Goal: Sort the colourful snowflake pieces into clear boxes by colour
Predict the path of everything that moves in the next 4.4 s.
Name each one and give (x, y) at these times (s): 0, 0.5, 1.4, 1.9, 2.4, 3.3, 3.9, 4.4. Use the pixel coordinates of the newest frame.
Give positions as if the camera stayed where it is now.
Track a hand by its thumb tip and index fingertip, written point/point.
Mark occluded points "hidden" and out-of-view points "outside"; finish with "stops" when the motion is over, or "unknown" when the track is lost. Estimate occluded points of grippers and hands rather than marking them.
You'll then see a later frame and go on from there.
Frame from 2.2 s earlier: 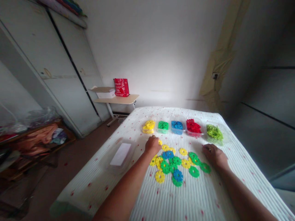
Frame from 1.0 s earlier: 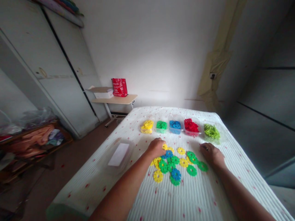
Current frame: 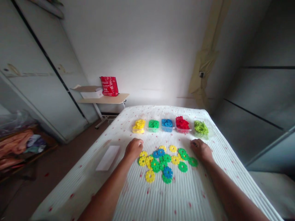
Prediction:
green snowflake piece: (185, 156) (185, 156) (186, 156) (178, 151) (152, 125) hidden hidden hidden
green snowflake piece: (182, 152) (182, 152) (184, 155) (176, 151) (151, 123) hidden hidden hidden
right hand: (193, 144)/(191, 145) (189, 144)/(188, 145) (186, 159)/(183, 155) (177, 156)/(174, 152) (156, 121)/(155, 116) (193, 147)/(191, 147) stops

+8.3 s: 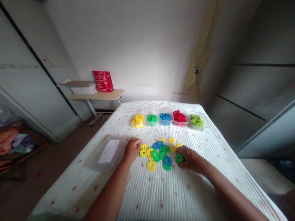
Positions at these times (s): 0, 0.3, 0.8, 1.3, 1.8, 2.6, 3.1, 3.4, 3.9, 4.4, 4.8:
green snowflake piece: (180, 157) (180, 157) (168, 142) (158, 129) (151, 118) hidden hidden hidden hidden hidden hidden
green snowflake piece: (180, 159) (179, 159) (168, 143) (138, 120) (136, 122) stops
yellow snowflake piece: (171, 141) (171, 141) (171, 141) (171, 141) (171, 141) (172, 140) (173, 146) (174, 148) (169, 141) (137, 115) (138, 117)
yellow snowflake piece: (173, 149) (173, 149) (173, 149) (173, 149) (173, 149) (173, 149) (173, 149) (175, 150) (169, 143) (137, 116) (139, 119)
left hand: (138, 144)/(143, 143) (138, 144)/(143, 143) (138, 144)/(143, 143) (138, 144)/(142, 143) (140, 143)/(144, 141) (169, 140)/(171, 139) (171, 147)/(175, 145) (171, 148)/(174, 147) (167, 141)/(169, 140) (136, 116)/(137, 114) (135, 125)/(138, 122)
right hand: (182, 163)/(178, 157) (181, 162)/(179, 158) (169, 146)/(168, 147) (141, 118)/(141, 115) (188, 132)/(186, 132) (190, 133)/(187, 133) (190, 133)/(187, 133) (190, 133)/(187, 133) (189, 134)/(187, 133) (189, 134)/(187, 134) (185, 131)/(183, 131)

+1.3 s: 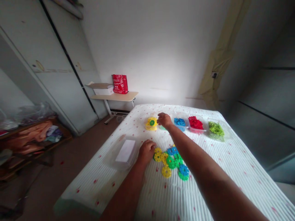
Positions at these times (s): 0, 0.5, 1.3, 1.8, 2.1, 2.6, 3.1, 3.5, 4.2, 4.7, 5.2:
green snowflake piece: (174, 134) (166, 122) hidden hidden hidden hidden hidden hidden hidden hidden hidden
yellow snowflake piece: (188, 148) (188, 148) (189, 148) (190, 154) (191, 157) (186, 149) (153, 118) (154, 120) hidden hidden hidden
yellow snowflake piece: (190, 157) (190, 157) (190, 157) (190, 157) (192, 159) (186, 150) (153, 119) (155, 122) hidden hidden hidden
left hand: (152, 147)/(156, 146) (154, 146)/(158, 145) (185, 147)/(187, 146) (188, 155)/(191, 153) (188, 155)/(191, 155) (183, 148)/(185, 147) (152, 119)/(152, 116) (151, 127)/(154, 125) (148, 150)/(152, 149) stops
right hand: (156, 121)/(156, 118) (207, 141)/(204, 141) (209, 142)/(205, 141) (208, 142)/(205, 141) (208, 142)/(205, 141) (208, 142)/(205, 142) (207, 143)/(204, 142) (204, 139)/(201, 139) (151, 123)/(148, 121) (151, 121)/(149, 121) (151, 124)/(145, 122)

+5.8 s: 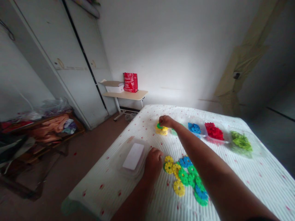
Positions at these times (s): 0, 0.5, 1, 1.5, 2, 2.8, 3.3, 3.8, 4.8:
green snowflake piece: (159, 126) (177, 126) hidden hidden hidden hidden hidden hidden hidden
yellow snowflake piece: (216, 172) (216, 172) (216, 172) (216, 172) (195, 154) stops
yellow snowflake piece: (169, 160) (169, 160) (169, 160) (172, 162) (175, 160) (179, 157) (177, 152) (184, 160) (187, 164)
yellow snowflake piece: (169, 168) (169, 168) (169, 168) (169, 168) (169, 168) (169, 168) (169, 168) (186, 163) (188, 165)
yellow snowflake piece: (179, 188) (179, 188) (179, 188) (181, 189) (190, 175) (189, 180) stops
green snowflake piece: (183, 174) (183, 174) (183, 174) (183, 174) (192, 168) (195, 169) stops
left hand: (158, 157)/(163, 157) (157, 157)/(163, 157) (158, 157)/(164, 157) (180, 197)/(179, 162) (196, 187)/(189, 154) (177, 162)/(180, 155) (174, 154)/(176, 155) (182, 162)/(186, 156) (183, 165)/(184, 164)
right hand: (162, 125)/(160, 123) (185, 119)/(183, 116) (229, 159)/(226, 158) (228, 179)/(222, 171) (209, 165)/(205, 160) (220, 167)/(217, 165) stops

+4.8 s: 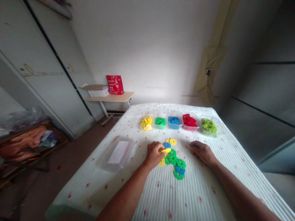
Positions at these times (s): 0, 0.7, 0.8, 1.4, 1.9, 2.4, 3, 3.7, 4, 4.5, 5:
yellow snowflake piece: (166, 150) (148, 121) (148, 121) hidden hidden hidden hidden hidden hidden hidden hidden
yellow snowflake piece: (167, 151) (148, 122) (148, 122) hidden hidden hidden hidden hidden hidden hidden hidden
green snowflake piece: (172, 154) (172, 154) (172, 154) (172, 154) (172, 152) (173, 157) (172, 158) (160, 121) hidden hidden hidden
green snowflake piece: (172, 159) (172, 159) (172, 159) (172, 159) (172, 159) (172, 159) (171, 159) (159, 121) hidden hidden hidden
left hand: (163, 152)/(163, 151) (147, 122)/(145, 120) (147, 125)/(145, 122) (143, 144)/(147, 143) stops
right hand: (191, 148)/(190, 147) (191, 148)/(190, 148) (192, 148)/(190, 148) (182, 149)/(180, 151) (174, 152)/(174, 150) (177, 161)/(170, 154) (176, 161)/(174, 157) (169, 135)/(168, 134) (179, 145)/(177, 146) (178, 146)/(176, 145) (169, 148)/(165, 144)

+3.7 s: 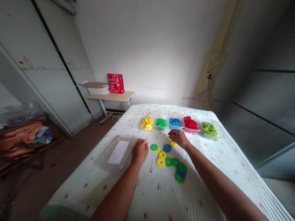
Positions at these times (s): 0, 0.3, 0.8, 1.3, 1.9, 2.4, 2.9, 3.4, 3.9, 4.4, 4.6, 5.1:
yellow snowflake piece: (174, 144) (174, 144) (174, 144) (174, 144) (174, 144) (174, 144) (174, 144) (174, 144) (173, 144) (170, 141) (169, 143) (148, 119)
yellow snowflake piece: (169, 143) (169, 143) (169, 143) (169, 143) (169, 143) (169, 143) (169, 143) (169, 143) (169, 143) (169, 143) (168, 144) (147, 120)
blue snowflake piece: (167, 148) (167, 148) (167, 148) (167, 147) (174, 148) (177, 121) hidden hidden hidden hidden hidden hidden
blue snowflake piece: (166, 149) (166, 149) (166, 149) (166, 149) (166, 149) (166, 149) (167, 149) (176, 120) (175, 122) hidden hidden hidden
right hand: (170, 136)/(169, 135) (180, 148)/(178, 149) (179, 148)/(177, 147) (170, 150)/(165, 146) (176, 150)/(173, 147) (181, 123)/(180, 118) (168, 151)/(166, 147) (177, 123)/(177, 123) (174, 147)/(172, 142) (170, 143)/(170, 140) (168, 147)/(167, 143) (149, 121)/(150, 115)

